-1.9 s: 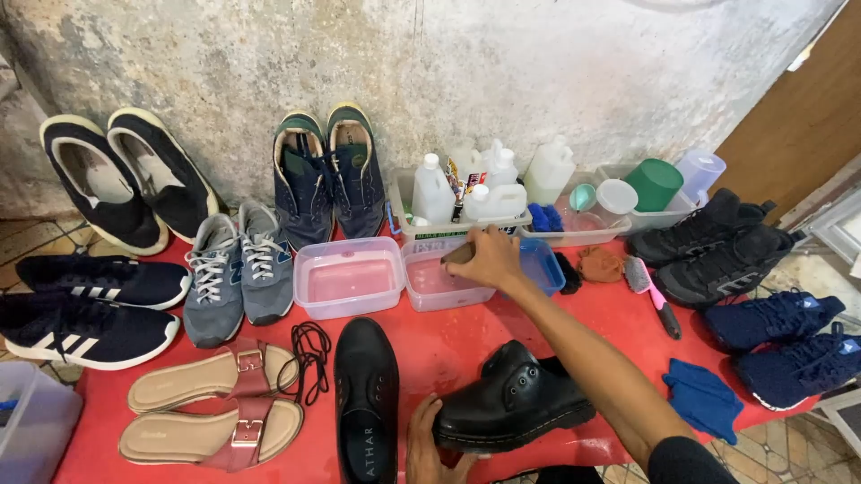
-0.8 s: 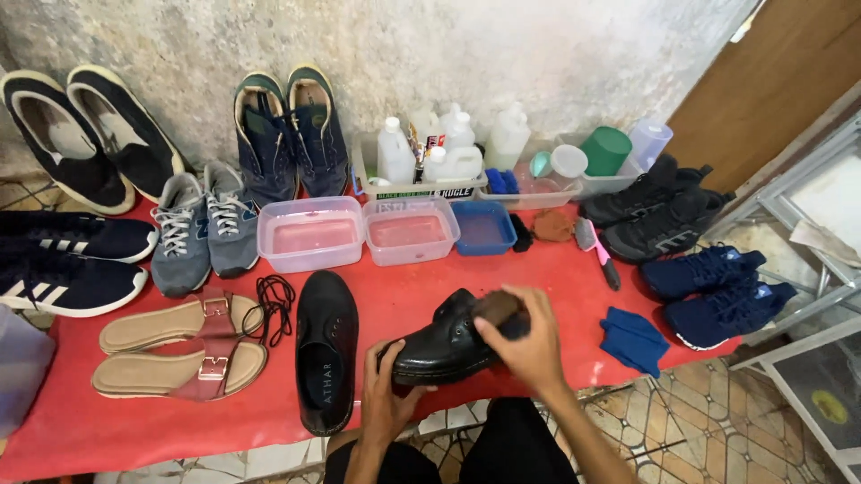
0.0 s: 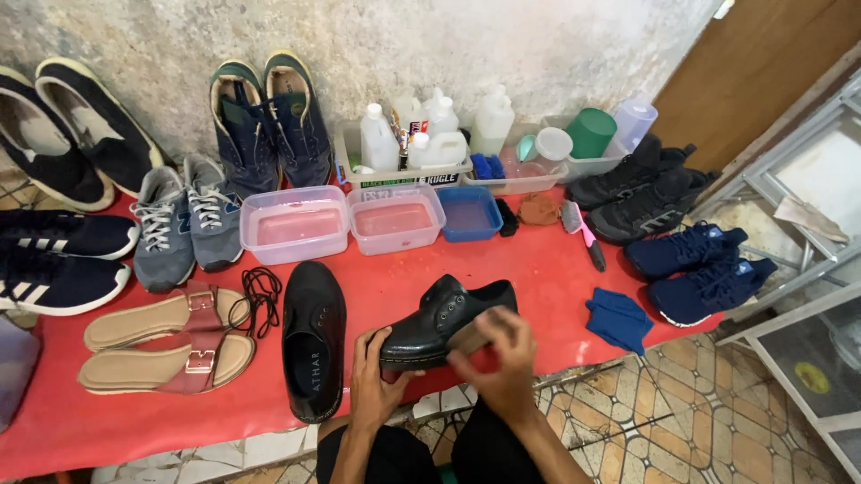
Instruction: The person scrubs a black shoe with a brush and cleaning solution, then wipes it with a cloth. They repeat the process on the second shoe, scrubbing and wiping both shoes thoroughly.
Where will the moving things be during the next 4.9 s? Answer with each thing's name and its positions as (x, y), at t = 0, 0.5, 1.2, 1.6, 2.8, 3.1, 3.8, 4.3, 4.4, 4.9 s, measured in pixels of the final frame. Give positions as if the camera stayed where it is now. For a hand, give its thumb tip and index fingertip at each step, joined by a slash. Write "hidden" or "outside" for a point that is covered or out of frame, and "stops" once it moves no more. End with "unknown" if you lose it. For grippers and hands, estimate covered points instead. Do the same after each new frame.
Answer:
wooden shoe brush: (474, 335) (493, 326) (495, 323) (477, 328) (460, 311) (469, 307) (466, 338) (461, 336) (464, 339) (504, 324)
right hand: (451, 359)/(476, 317) (471, 344)/(493, 319) (477, 342)/(499, 310) (456, 348)/(472, 307) (441, 330)/(455, 292) (448, 331)/(464, 292) (442, 360)/(464, 326) (439, 351)/(461, 319) (441, 360)/(464, 323) (485, 338)/(507, 312)

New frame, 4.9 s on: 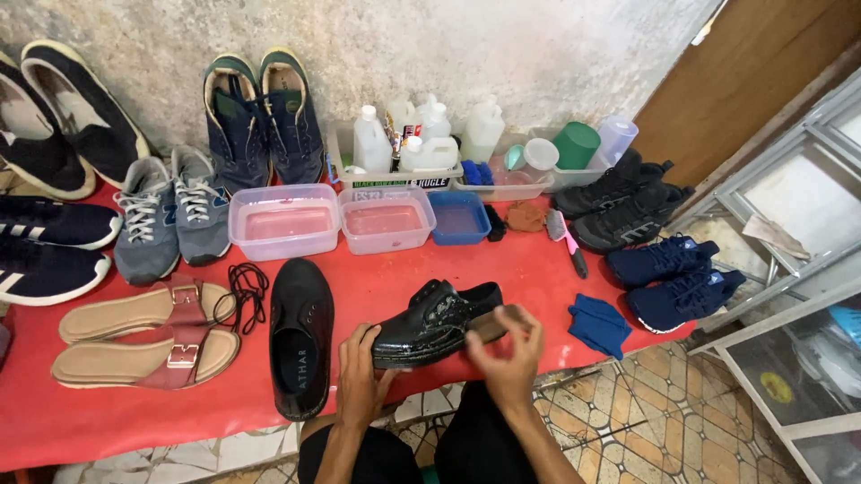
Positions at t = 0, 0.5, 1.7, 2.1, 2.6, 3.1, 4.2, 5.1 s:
wooden shoe brush: (492, 324) (515, 317) (492, 310) (515, 297) (500, 306) (479, 315) (491, 314) (496, 314)
left hand: (399, 362)/(378, 327) (397, 357)/(380, 324) (421, 361)/(396, 321) stops
right hand: (473, 337)/(495, 312) (500, 324)/(526, 305) (472, 333)/(490, 298) (499, 304)/(520, 287) (486, 319)/(503, 293) (457, 339)/(478, 304) (471, 329)/(496, 300) (475, 327)/(500, 301)

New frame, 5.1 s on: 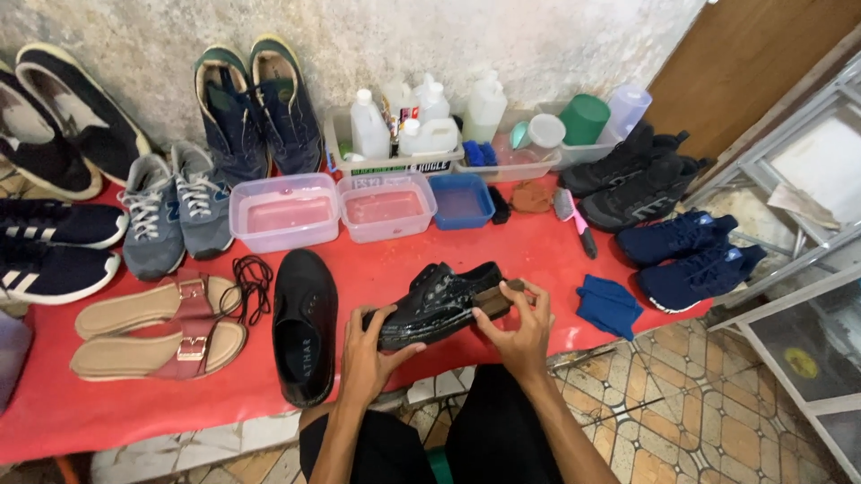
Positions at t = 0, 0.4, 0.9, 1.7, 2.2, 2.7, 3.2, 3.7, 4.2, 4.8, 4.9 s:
wooden shoe brush: (496, 300) (495, 300) (495, 296) (491, 293) (493, 294) (492, 293) (491, 285) (469, 286) (482, 285) (473, 283) (492, 272)
right hand: (476, 314)/(500, 286) (475, 314)/(501, 286) (473, 311)/(499, 283) (469, 306)/(495, 282) (468, 308)/(494, 282) (467, 308)/(494, 281) (471, 296)/(497, 270) (450, 301)/(466, 270) (459, 298)/(483, 267) (453, 301)/(472, 269) (474, 284)/(495, 258)

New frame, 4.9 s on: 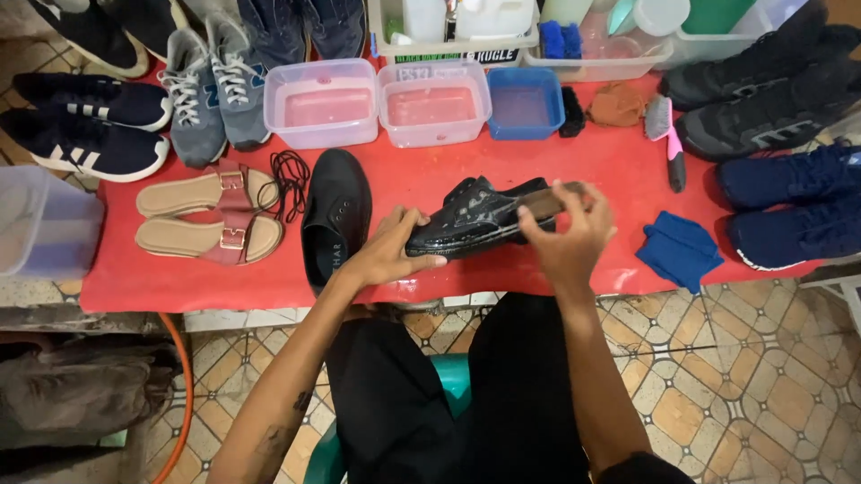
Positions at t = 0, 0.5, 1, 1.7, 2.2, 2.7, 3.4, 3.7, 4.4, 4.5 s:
wooden shoe brush: (548, 203) (526, 213) (549, 208) (534, 212) (538, 216) (533, 219) (556, 205) (548, 207) (534, 220) (563, 209)
right hand: (523, 214)/(554, 187) (502, 234)/(525, 196) (522, 220)/(546, 187) (506, 235)/(531, 192) (512, 241)/(541, 198) (509, 239)/(535, 202) (533, 214)/(564, 186) (526, 219)/(557, 188) (511, 242)/(537, 203) (536, 223)/(569, 192)

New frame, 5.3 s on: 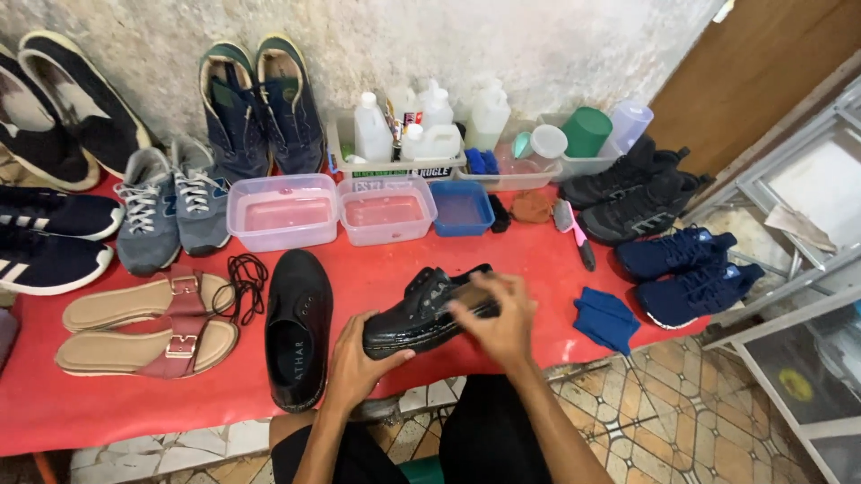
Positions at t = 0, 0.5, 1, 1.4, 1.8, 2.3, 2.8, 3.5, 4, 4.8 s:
wooden shoe brush: (472, 294) (437, 309) (429, 325) (471, 298) (461, 309) (477, 299) (493, 290) (479, 292) (472, 298) (466, 299)
right hand: (450, 311)/(471, 279) (416, 332)/(428, 292) (411, 353)/(422, 308) (448, 308)/(474, 279) (440, 340)/(457, 297) (458, 312)/(474, 280) (473, 299)/(495, 276) (460, 308)/(475, 280) (451, 319)/(465, 282) (443, 320)/(464, 287)

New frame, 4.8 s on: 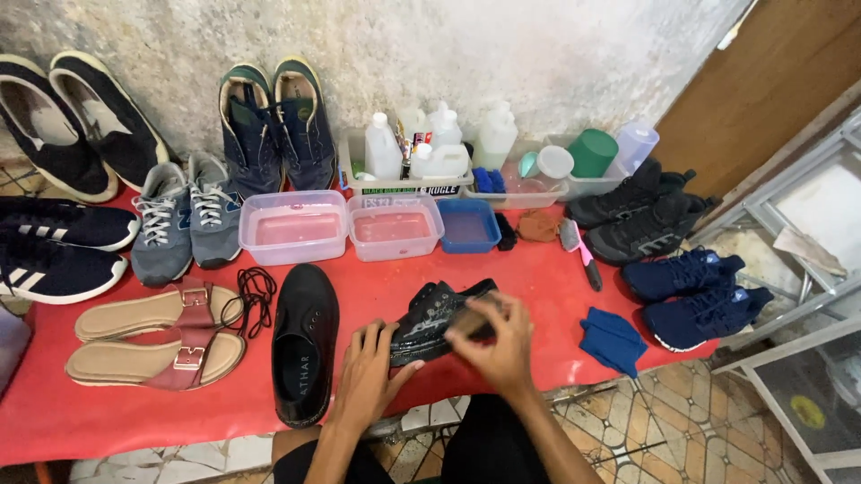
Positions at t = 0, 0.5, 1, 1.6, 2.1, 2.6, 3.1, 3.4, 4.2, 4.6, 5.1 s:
wooden shoe brush: (472, 317) (502, 301) (513, 291) (514, 300) (515, 301) (494, 315) (468, 320) (458, 324) (442, 330) (471, 308) (448, 301)
right hand: (449, 339)/(470, 306) (484, 306)/(502, 286) (498, 294)/(515, 276) (499, 305)/(518, 285) (499, 305)/(518, 286) (477, 330)/(491, 299) (446, 345)/(461, 307) (440, 341)/(456, 301) (420, 363)/(432, 319) (449, 328)/(468, 292) (427, 322)/(442, 284)

